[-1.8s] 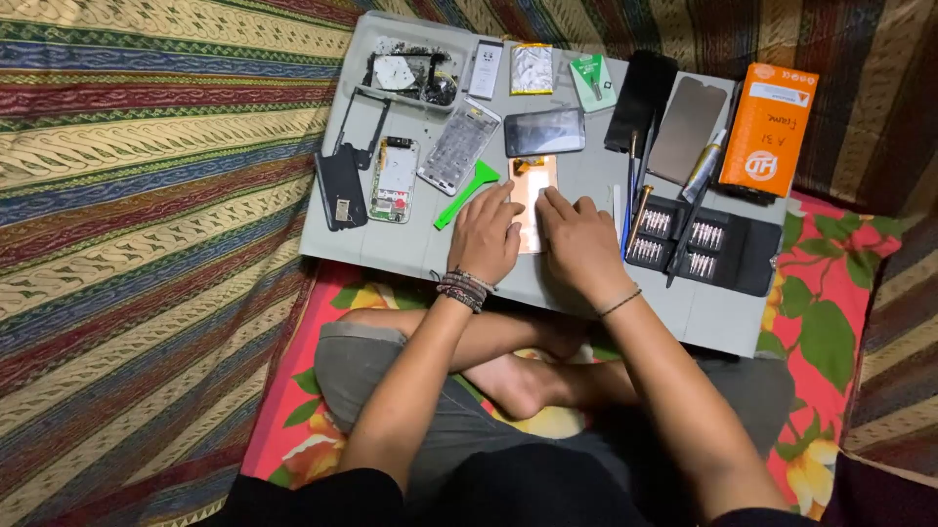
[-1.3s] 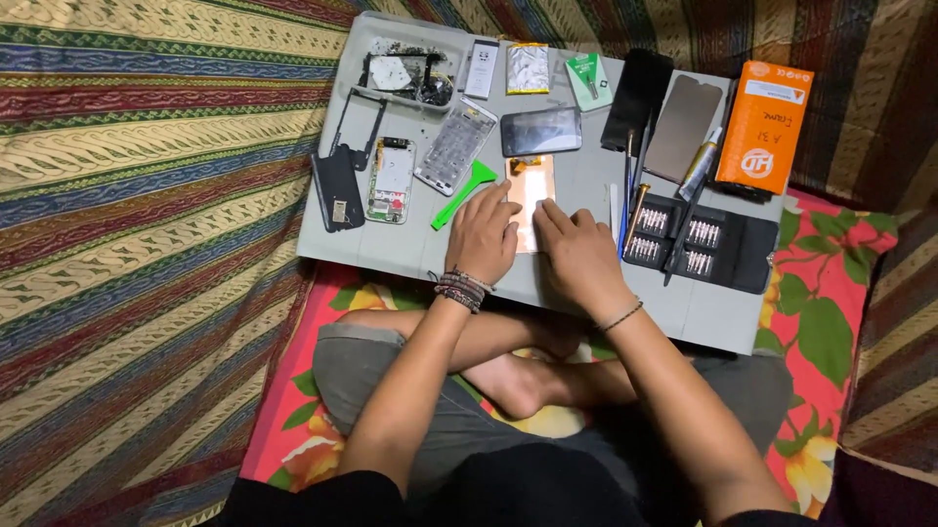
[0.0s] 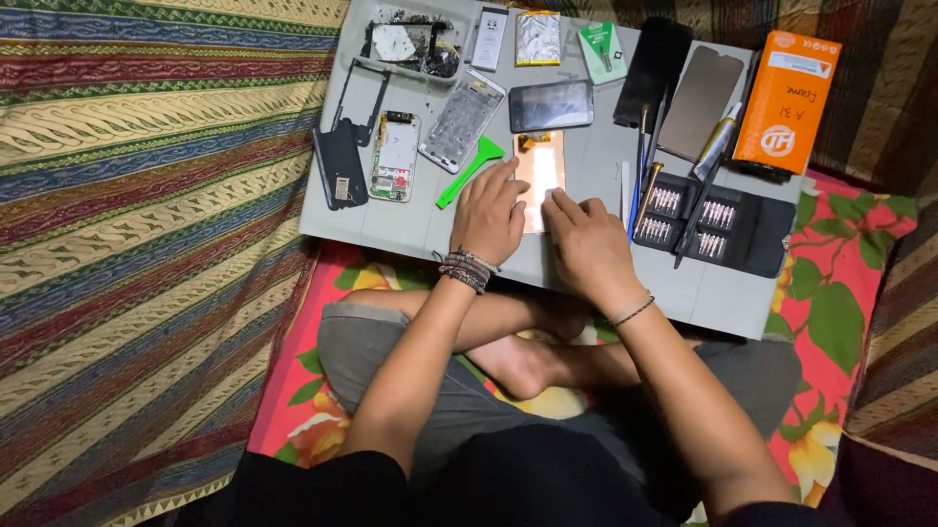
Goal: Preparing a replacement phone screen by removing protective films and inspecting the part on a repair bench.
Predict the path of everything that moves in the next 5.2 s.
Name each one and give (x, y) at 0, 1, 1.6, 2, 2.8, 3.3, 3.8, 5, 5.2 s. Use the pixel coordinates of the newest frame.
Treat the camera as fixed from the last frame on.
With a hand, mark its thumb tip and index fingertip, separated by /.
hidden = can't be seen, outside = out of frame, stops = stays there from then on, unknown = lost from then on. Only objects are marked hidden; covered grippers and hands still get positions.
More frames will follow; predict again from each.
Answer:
right hand: (569, 238)/(547, 201) (569, 237)/(546, 200) (566, 242)/(547, 210) (565, 242)/(548, 208) (568, 215)/(543, 174) (559, 217)/(535, 170) (565, 225)/(538, 181) (566, 249)/(547, 214) (569, 248)/(550, 213)

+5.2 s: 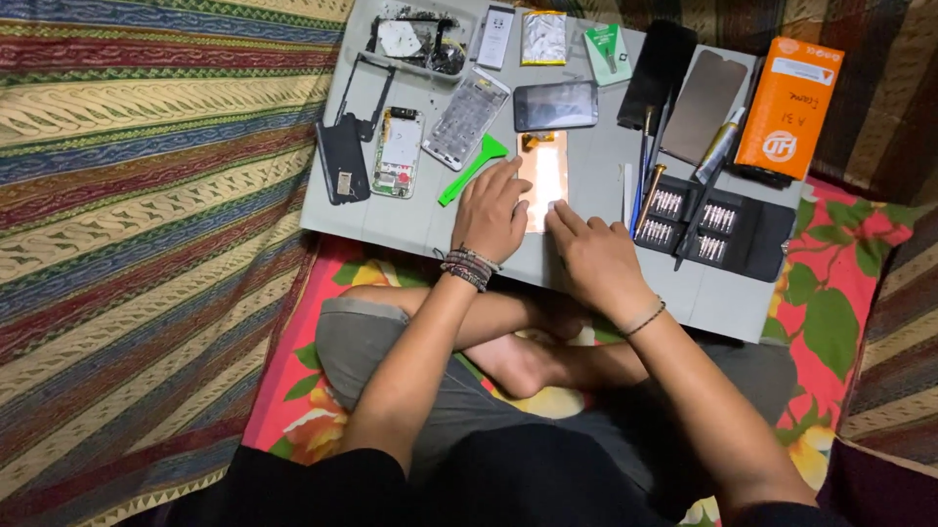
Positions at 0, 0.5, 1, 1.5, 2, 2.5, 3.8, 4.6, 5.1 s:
flat metal pry tool: hidden hidden hidden hidden hidden hidden hidden (582, 226) (550, 222)
left hand: (524, 202)/(527, 188) (524, 203)/(527, 188) (525, 202)/(527, 188) (524, 203)/(527, 188) (525, 204)/(528, 190) (524, 203)/(527, 189) (525, 204)/(528, 190) (527, 205)/(528, 190) (556, 234)/(552, 189)
right hand: (572, 249)/(554, 214) (576, 247)/(554, 207) (577, 246)/(551, 207) (576, 250)/(549, 211) (569, 242)/(549, 212) (575, 240)/(550, 201) (577, 219)/(555, 181) (603, 243)/(589, 214) (572, 215)/(565, 199)

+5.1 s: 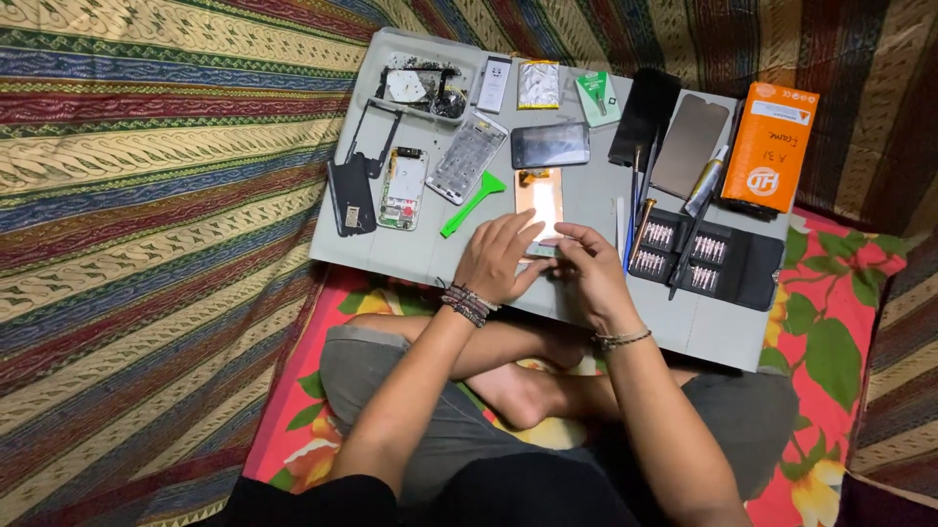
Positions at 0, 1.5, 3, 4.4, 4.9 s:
flat metal pry tool: (545, 250) (520, 216) (527, 210) stops
left hand: (550, 262)/(545, 220) (517, 224)/(517, 205) stops
right hand: (566, 244)/(559, 228) (576, 212)/(566, 200) (569, 211)/(567, 199) stops

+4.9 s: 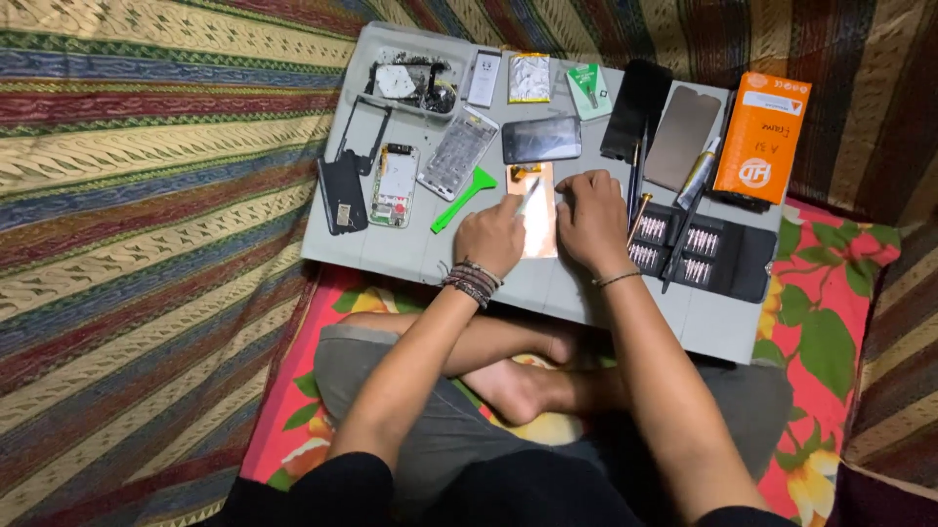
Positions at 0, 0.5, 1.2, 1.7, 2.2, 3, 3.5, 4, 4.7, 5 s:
flat metal pry tool: (523, 203) (520, 203) (509, 215) (512, 232) (506, 223) (514, 197) (526, 199) (531, 207) (514, 207) (512, 200)
left hand: (516, 220)/(517, 203) (514, 218)/(512, 201) (502, 232)/(505, 211) (505, 245)/(507, 226) (498, 241)/(501, 222) (506, 210)/(506, 194) (519, 215)/(521, 199) (523, 222)/(525, 207) (505, 224)/(506, 208) (505, 218)/(504, 200)

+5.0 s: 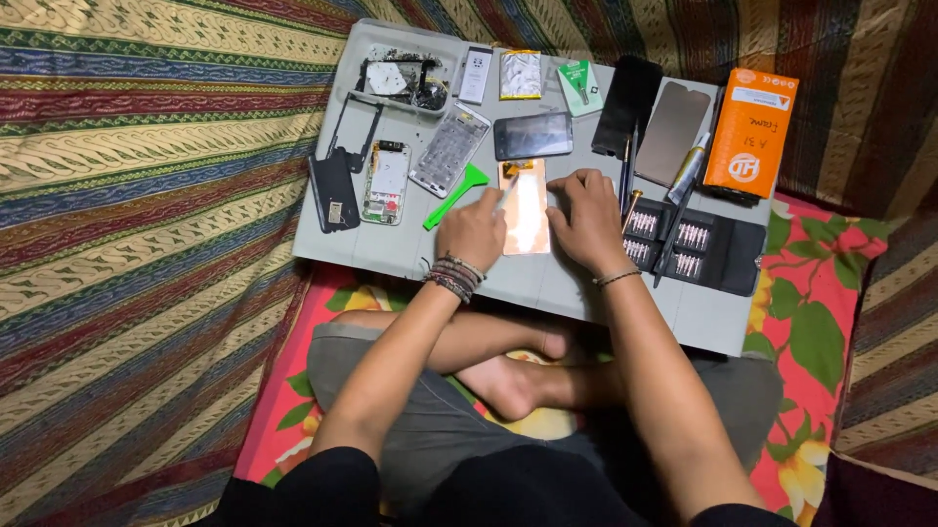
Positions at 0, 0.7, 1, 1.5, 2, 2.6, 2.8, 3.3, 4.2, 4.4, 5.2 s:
flat metal pry tool: (504, 198) (513, 201) (515, 202) (515, 199) (517, 196) (514, 189) (520, 198) (519, 215) (508, 241) (504, 245) (506, 253)
left hand: (497, 215)/(497, 198) (505, 219)/(507, 200) (506, 220)/(508, 204) (506, 220)/(506, 203) (509, 213)/(509, 197) (508, 205)/(508, 188) (511, 216)/(513, 199) (510, 232)/(511, 215) (500, 255)/(501, 241) (494, 261)/(496, 245) (495, 269)/(500, 252)

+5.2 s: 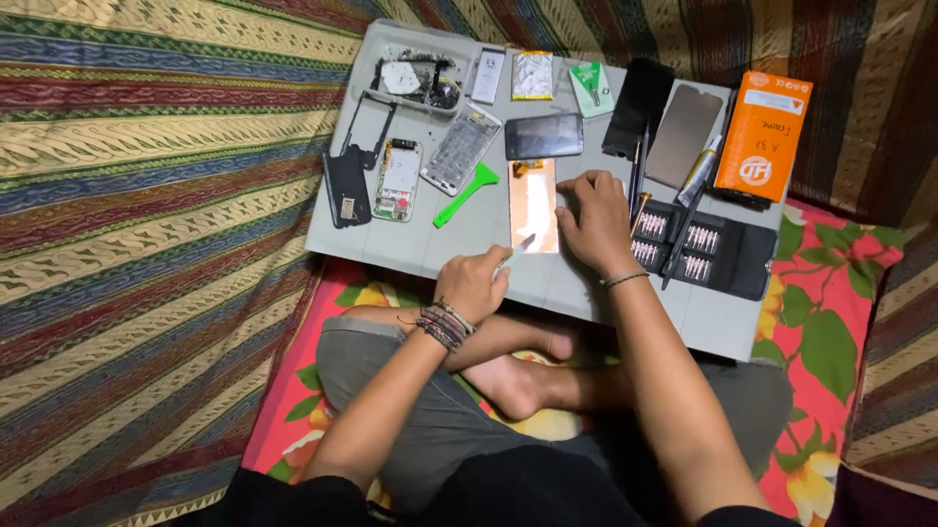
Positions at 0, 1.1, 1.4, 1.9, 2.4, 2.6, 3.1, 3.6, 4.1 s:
copper-backed replacement phone screen: (533, 205) (533, 205) (534, 207) (531, 204) (543, 206) (549, 215) (563, 208) (566, 200) (567, 195)
flat metal pry tool: (511, 256) (564, 256) (583, 258) (566, 274) (584, 274) (583, 271) (577, 272) (557, 259) (536, 241)
left hand: (500, 272)/(505, 255) (537, 265)/(521, 227) (528, 252)/(525, 231) (544, 248)/(529, 239) (550, 252)/(533, 238) (538, 259)/(529, 239) (546, 256)/(527, 218) (523, 223)/(513, 206) (520, 219)/(514, 195)
right hand: (559, 210)/(559, 189) (563, 254)/(569, 252) (583, 253)/(582, 247) (559, 269)/(558, 250) (577, 280)/(579, 256) (588, 287)/(583, 256) (595, 294)/(578, 255) (565, 272)/(549, 243) (535, 253)/(528, 230)

